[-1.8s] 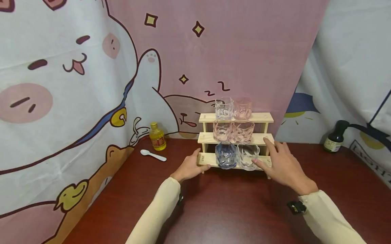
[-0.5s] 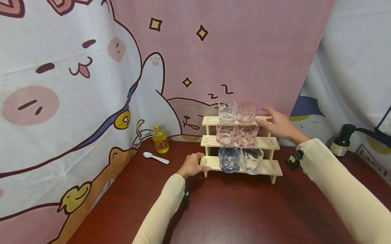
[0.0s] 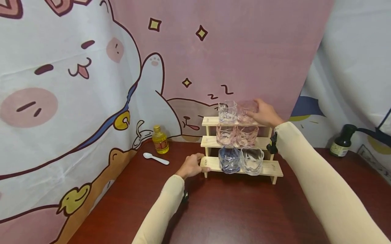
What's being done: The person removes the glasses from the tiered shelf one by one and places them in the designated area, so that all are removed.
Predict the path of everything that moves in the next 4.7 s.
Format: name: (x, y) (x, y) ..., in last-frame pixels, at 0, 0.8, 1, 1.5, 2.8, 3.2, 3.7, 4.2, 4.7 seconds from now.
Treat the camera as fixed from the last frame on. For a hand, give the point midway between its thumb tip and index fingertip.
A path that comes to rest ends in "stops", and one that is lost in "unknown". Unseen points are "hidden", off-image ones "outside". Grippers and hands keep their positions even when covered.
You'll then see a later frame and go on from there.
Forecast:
pink glass: (246, 112) (245, 112) (247, 110) (266, 108) (294, 147) (290, 155) stops
right hand: (255, 105) (251, 105) (254, 103) (271, 100) (300, 140) (294, 149) (296, 149) (292, 119) (259, 109)

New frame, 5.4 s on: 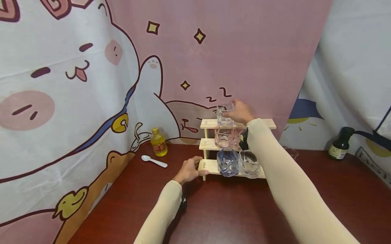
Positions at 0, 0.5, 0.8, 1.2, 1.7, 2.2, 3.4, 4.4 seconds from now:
clear glass: (226, 114) (226, 114) (226, 114) (227, 112) (238, 108) (253, 107) (296, 122) (316, 149)
right hand: (232, 107) (230, 108) (231, 109) (232, 108) (243, 101) (258, 99) (304, 113) (328, 141)

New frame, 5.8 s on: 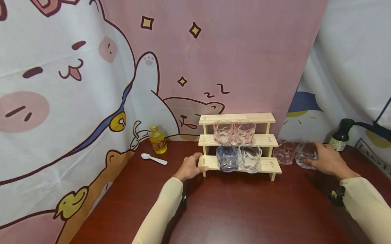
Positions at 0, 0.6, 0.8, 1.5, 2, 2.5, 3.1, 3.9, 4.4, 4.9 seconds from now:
pink glass: (244, 133) (244, 133) (244, 133) (244, 133) (244, 133) (244, 133) (245, 133) (265, 132) (279, 133) (296, 134)
right hand: (316, 153) (295, 138) (284, 140) (261, 131) (253, 127) (248, 126) (248, 126) (268, 125) (281, 125) (301, 127)

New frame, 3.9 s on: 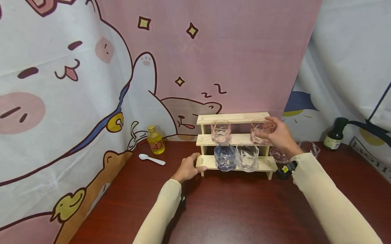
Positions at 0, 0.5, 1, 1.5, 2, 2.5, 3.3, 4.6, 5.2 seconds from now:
pink glass: (262, 131) (276, 132) (292, 134) (312, 138) (332, 142) (340, 146) (333, 157) stops
right hand: (265, 124) (278, 125) (297, 127) (317, 130) (341, 132) (350, 138) (344, 151) (338, 145) (314, 135)

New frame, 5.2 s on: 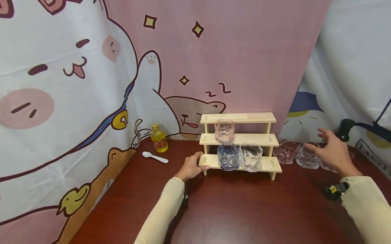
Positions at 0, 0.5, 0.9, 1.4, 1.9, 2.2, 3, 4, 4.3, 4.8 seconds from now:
pink glass: (225, 131) (225, 131) (225, 131) (225, 131) (224, 131) (224, 131) (226, 132) (254, 125) (267, 127) (283, 133)
right hand: (319, 136) (290, 128) (274, 127) (248, 127) (234, 125) (232, 125) (231, 125) (259, 118) (273, 119) (289, 125)

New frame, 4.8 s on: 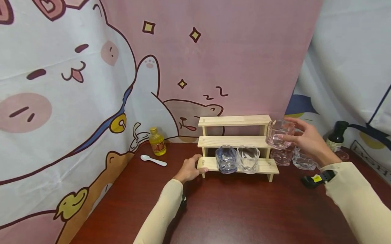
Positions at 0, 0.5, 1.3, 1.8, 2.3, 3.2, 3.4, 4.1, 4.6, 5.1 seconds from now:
pink glass: (280, 134) (291, 151) (293, 172) (290, 171) stops
right hand: (285, 127) (298, 143) (301, 165) (295, 165) (295, 163) (276, 159) (266, 158) (252, 155) (252, 154) (256, 155)

